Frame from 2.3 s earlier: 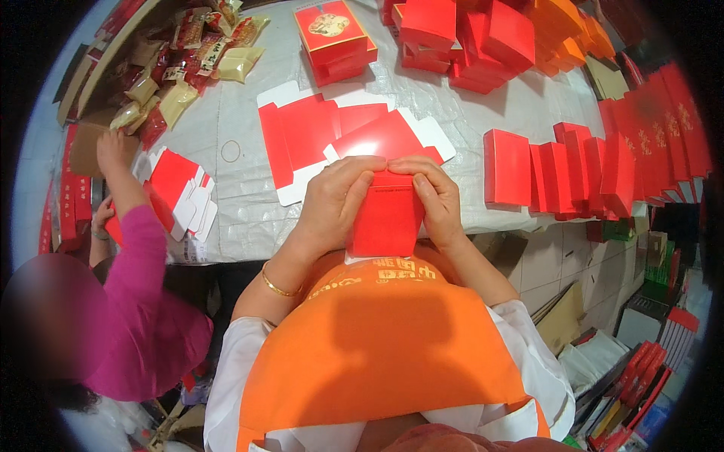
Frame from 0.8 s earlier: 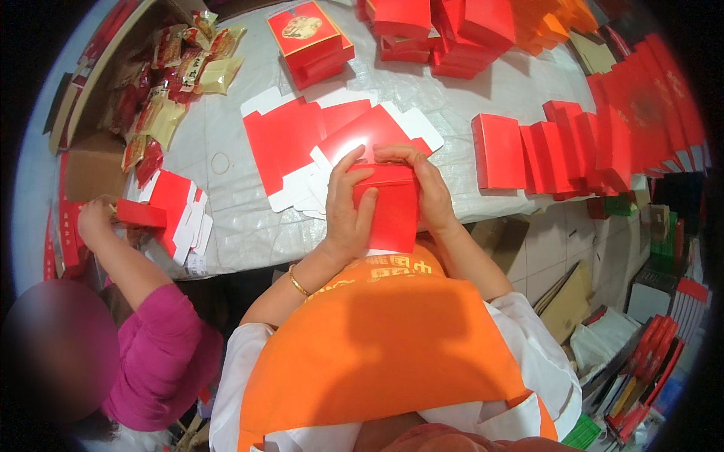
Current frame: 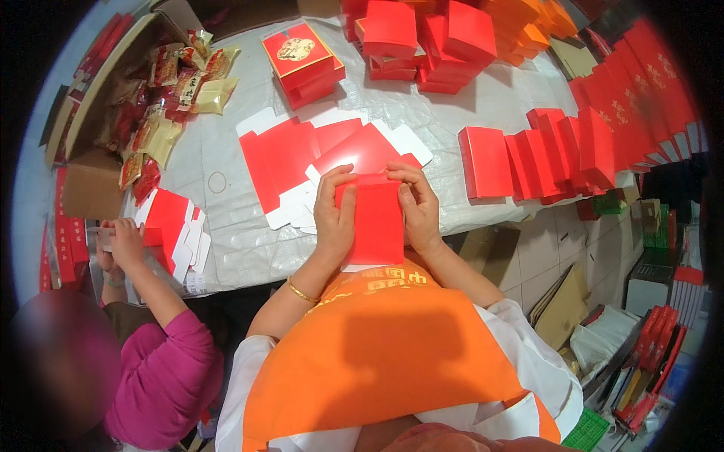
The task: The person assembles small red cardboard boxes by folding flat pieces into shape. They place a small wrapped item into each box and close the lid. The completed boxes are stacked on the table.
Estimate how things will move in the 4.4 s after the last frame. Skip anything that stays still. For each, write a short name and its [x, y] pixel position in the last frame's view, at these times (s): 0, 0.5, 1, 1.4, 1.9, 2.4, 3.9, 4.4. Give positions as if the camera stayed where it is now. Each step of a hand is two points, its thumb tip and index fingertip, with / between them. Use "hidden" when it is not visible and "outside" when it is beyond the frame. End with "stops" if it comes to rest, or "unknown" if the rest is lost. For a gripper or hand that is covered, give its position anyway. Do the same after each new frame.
red cardboard box: [373, 219] [383, 221] [373, 146] [362, 174] [377, 217] [382, 220] [287, 235] [352, 222]
yellow snack packet: [213, 96] [213, 96] [213, 96] [213, 96] [213, 96] [213, 96] [241, 127] [374, 99]
left hand: [354, 188]/[355, 177] [385, 191]/[384, 170] [357, 209]/[365, 193] [298, 172]/[308, 157] [368, 194]/[348, 169] [367, 211]/[337, 173] [266, 232]/[251, 223] [337, 201]/[322, 185]
right hand: [402, 185]/[390, 175] [398, 199]/[389, 167] [426, 147]/[426, 127] [415, 153]/[407, 129] [396, 187]/[394, 165] [406, 202]/[410, 166] [262, 139]/[244, 128] [395, 109]/[387, 44]

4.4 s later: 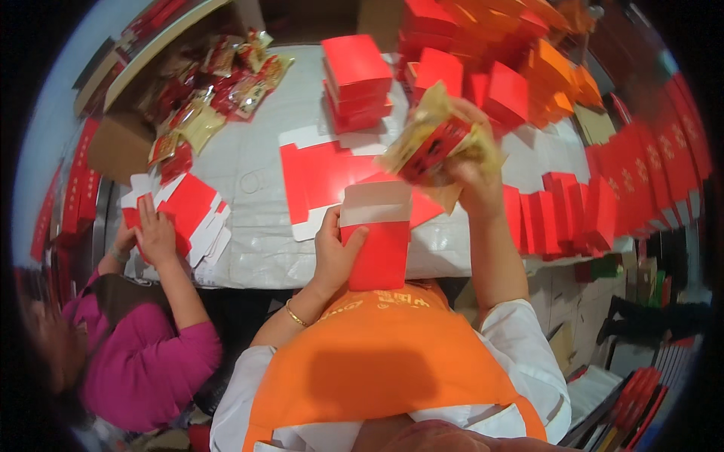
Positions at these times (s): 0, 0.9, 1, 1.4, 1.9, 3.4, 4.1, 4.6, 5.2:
red cardboard box: [377, 249] [390, 257] [392, 257] [391, 257] [393, 259] [387, 261] [393, 251] [395, 249] [398, 244]
yellow snack packet: [436, 147] [394, 204] [394, 207] [385, 206] [390, 203] [396, 244] [400, 242] [404, 241] hidden
left hand: [367, 227]/[356, 209] [386, 237]/[371, 205] [387, 241]/[373, 208] [387, 243]/[371, 211] [391, 253]/[382, 217] [365, 234]/[380, 224] [374, 234]/[383, 222] [378, 228]/[386, 217] [383, 263]/[395, 232]
right hand: [445, 157]/[448, 99] [403, 212]/[401, 188] [403, 217]/[401, 191] [408, 211]/[409, 193] [421, 197]/[424, 192] [414, 225]/[395, 211] [411, 226]/[421, 213] [420, 232]/[420, 218] [411, 229]/[400, 224]

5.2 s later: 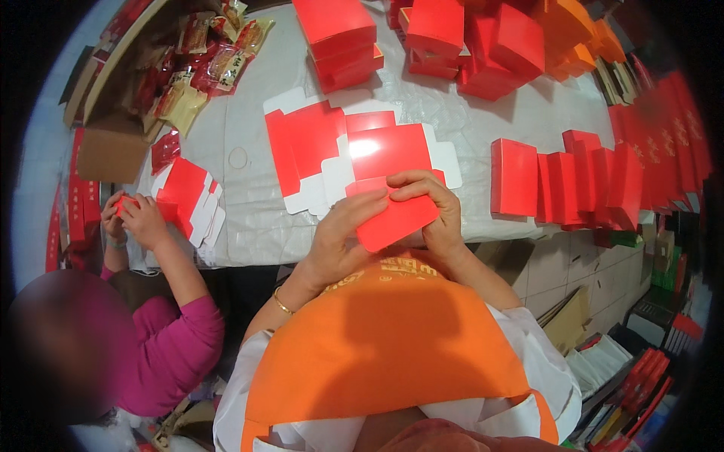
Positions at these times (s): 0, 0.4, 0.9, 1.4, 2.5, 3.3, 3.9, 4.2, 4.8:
red cardboard box: [393, 217] [385, 216] [392, 216] [390, 218] [392, 219] [384, 200] [388, 208] [398, 229] [412, 178]
left hand: [376, 239]/[387, 204] [376, 241]/[376, 201] [381, 238]/[384, 196] [374, 225]/[383, 205] [382, 248]/[386, 213] [377, 223]/[344, 171] [374, 200]/[340, 157] [389, 220]/[366, 170] [406, 166]/[377, 102]
right hand: [407, 199]/[394, 194] [414, 223]/[392, 197] [409, 221]/[401, 190] [407, 218]/[392, 205] [405, 237]/[394, 214] [395, 218]/[410, 172] [414, 212]/[409, 179] [417, 229]/[425, 194] [446, 178]/[432, 158]

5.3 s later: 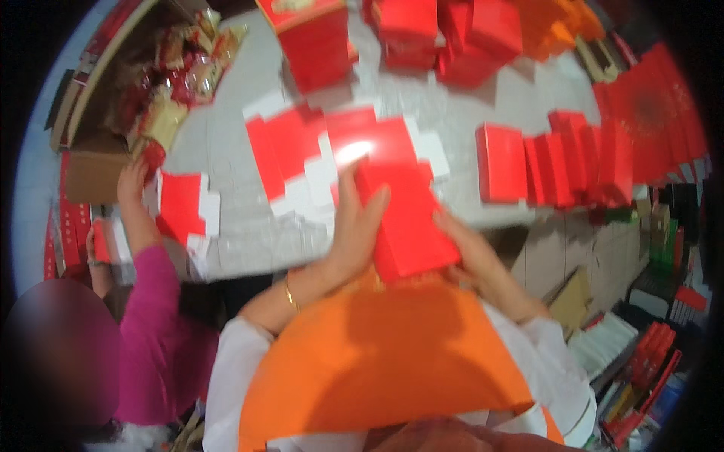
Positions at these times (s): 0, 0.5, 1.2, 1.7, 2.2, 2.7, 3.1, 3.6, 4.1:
red cardboard box: [405, 220] [407, 223] [413, 223] [425, 220] [502, 158] [527, 160] stops
red cardboard box: [371, 145] [371, 145] [371, 145] [371, 145] [371, 145] [371, 145] [373, 159] [375, 185] [357, 175]
left hand: [381, 195]/[369, 169] [373, 204]/[352, 149] [376, 183]/[383, 160] [384, 173]/[391, 153] [386, 174]/[384, 144] [358, 199]/[350, 180] [371, 183]/[355, 133] [381, 156]/[368, 143] [370, 177]/[367, 157]
right hand: [430, 216]/[411, 202] [428, 239]/[436, 182] [442, 199]/[439, 149] [440, 225]/[454, 166] [520, 163]/[535, 143] [494, 173]/[502, 149] [411, 157]/[412, 136] [415, 171]/[415, 146] [380, 184]/[393, 174]

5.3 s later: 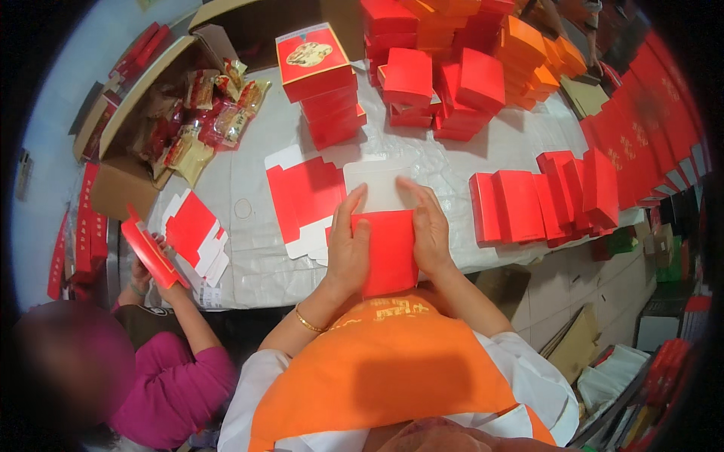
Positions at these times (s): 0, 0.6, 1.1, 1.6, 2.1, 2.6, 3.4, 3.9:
red cardboard box: [385, 251] [378, 272] [393, 265] [387, 257] [388, 265] [391, 266] [366, 205] [319, 232]
left hand: [367, 220]/[361, 189] [337, 231]/[351, 238] [346, 213]/[358, 214] [372, 223]/[378, 216] [367, 229]/[384, 221] [378, 252]/[390, 237] [346, 225]/[348, 207] [328, 238]/[306, 220]
right hand: [417, 205]/[401, 183] [416, 226]/[404, 225] [410, 215]/[411, 187] [421, 220]/[408, 214] [421, 232]/[404, 222] [425, 255]/[404, 238] [396, 228]/[406, 200] [352, 219]/[344, 196]

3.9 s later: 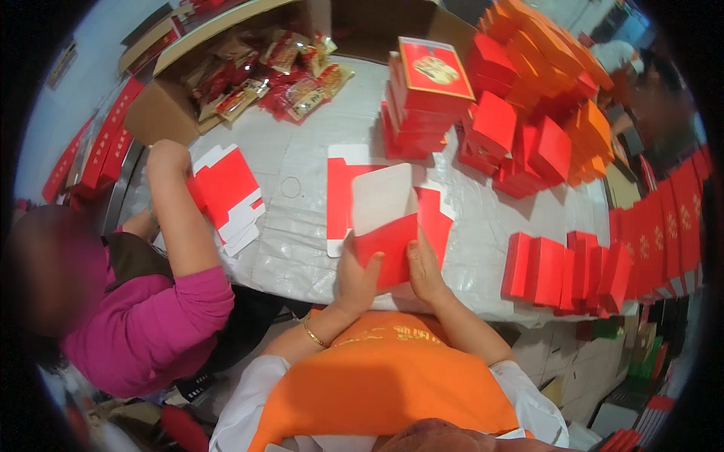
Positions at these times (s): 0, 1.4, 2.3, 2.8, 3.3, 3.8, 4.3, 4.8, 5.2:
red cardboard box: [387, 245] [417, 296] [455, 306] [442, 298] stops
red and clear snack packet: [300, 99] [453, 241] [465, 297] [449, 291] [445, 285] hidden hidden hidden hidden
left hand: [381, 251]/[361, 225] [409, 290]/[404, 261] [444, 266]/[456, 263] [427, 259]/[437, 254] [423, 263]/[442, 262] [414, 296]/[436, 267] [426, 290]/[444, 272] [424, 294]/[442, 280] [427, 296]/[444, 280]
right hand: [414, 241]/[407, 215] [466, 244]/[482, 231] [485, 272]/[487, 260] [479, 274]/[477, 243] [458, 281]/[450, 267] [459, 308]/[452, 276] [459, 296]/[454, 274] [458, 300]/[450, 283] [459, 301]/[453, 285]

